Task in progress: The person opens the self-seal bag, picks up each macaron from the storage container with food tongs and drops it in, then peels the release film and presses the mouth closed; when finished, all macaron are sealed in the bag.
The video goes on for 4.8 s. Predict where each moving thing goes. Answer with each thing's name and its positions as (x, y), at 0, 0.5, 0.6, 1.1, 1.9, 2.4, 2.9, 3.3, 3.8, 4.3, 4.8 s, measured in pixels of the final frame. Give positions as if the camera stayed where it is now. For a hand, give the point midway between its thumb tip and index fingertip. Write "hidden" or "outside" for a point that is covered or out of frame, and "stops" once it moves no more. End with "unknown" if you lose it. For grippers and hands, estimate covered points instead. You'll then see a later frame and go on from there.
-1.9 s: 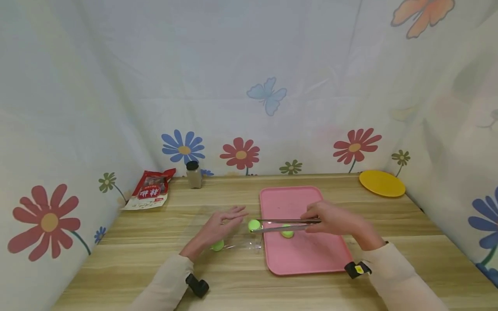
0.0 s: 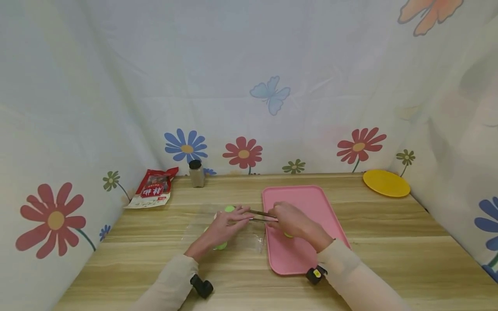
metal food tongs: (259, 216) (261, 216) (262, 217) (266, 216) (310, 218) (327, 230) (325, 230) (324, 231) (313, 223) (280, 223) (262, 221)
green macaron: (289, 235) (289, 235) (289, 235) (289, 235) (289, 235) (289, 235) (290, 230) (290, 230) (278, 220) (247, 222) (234, 221)
right hand: (264, 222) (267, 223) (269, 223) (273, 223) (317, 224) (339, 230) (337, 231) (334, 231) (323, 226) (287, 225) (268, 223)

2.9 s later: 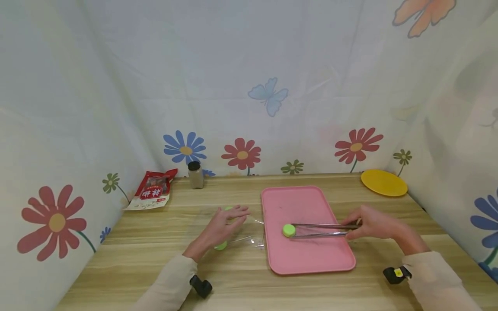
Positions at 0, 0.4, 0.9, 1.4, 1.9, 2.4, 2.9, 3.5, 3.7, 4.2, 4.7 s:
metal food tongs: (324, 230) (322, 230) (312, 223) (279, 223) (261, 221) (255, 220) (252, 220) (247, 220) (248, 220) (251, 220) (269, 220)
green macaron: (289, 230) (289, 229) (277, 220) (246, 222) (233, 221) (222, 221) (210, 220) (206, 219) stops
right hand: (335, 231) (333, 230) (321, 226) (286, 225) (267, 224) (261, 222) (259, 221) (253, 221) (253, 221) (258, 221) (283, 222)

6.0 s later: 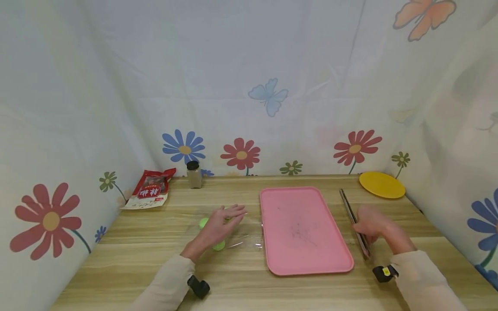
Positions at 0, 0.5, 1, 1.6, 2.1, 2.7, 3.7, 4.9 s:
metal food tongs: (354, 223) (356, 234) (358, 237) stops
clear self-seal plastic bag: (227, 232) (227, 232) (227, 232) (227, 232) (227, 232) (226, 233) (227, 235) (222, 253)
green macaron: (204, 223) (204, 223) (204, 223) (204, 223) (204, 223) (204, 223) (208, 234) (209, 266)
left hand: (241, 212) (241, 212) (241, 212) (241, 211) (241, 211) (240, 212) (234, 204) (207, 221)
right hand: (351, 227) (351, 238) (348, 238) (351, 231) (299, 209) (244, 237) (239, 241) (255, 228)

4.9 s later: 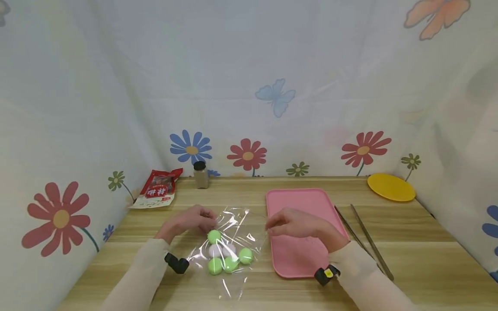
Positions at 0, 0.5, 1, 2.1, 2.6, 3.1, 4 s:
clear self-seal plastic bag: (228, 253) (235, 261) (237, 252) (236, 256) stops
green macaron: (214, 237) (217, 251) stops
green macaron: (216, 266) (231, 278) (230, 270) stops
right hand: (261, 229) (258, 222) (259, 218) (212, 206) (212, 207) (211, 206) (211, 210)

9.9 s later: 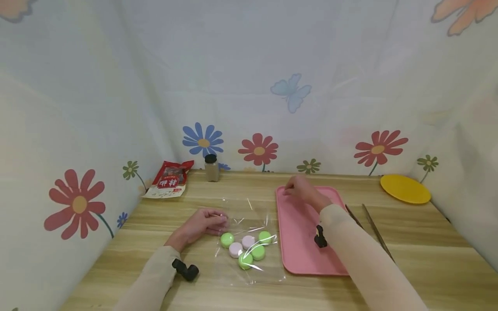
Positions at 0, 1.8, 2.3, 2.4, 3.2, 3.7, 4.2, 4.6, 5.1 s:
thin clear release film strip: (285, 195) (303, 180) (306, 181) (307, 180) (320, 195) (327, 204) stops
left hand: (224, 217) (223, 217) (223, 217) (223, 217) (223, 217) (223, 216) (221, 210) (221, 203) (218, 200)
right hand: (278, 191) (292, 173) (297, 170) (301, 163) (308, 176) (270, 193) (268, 204) (266, 203) (266, 200)

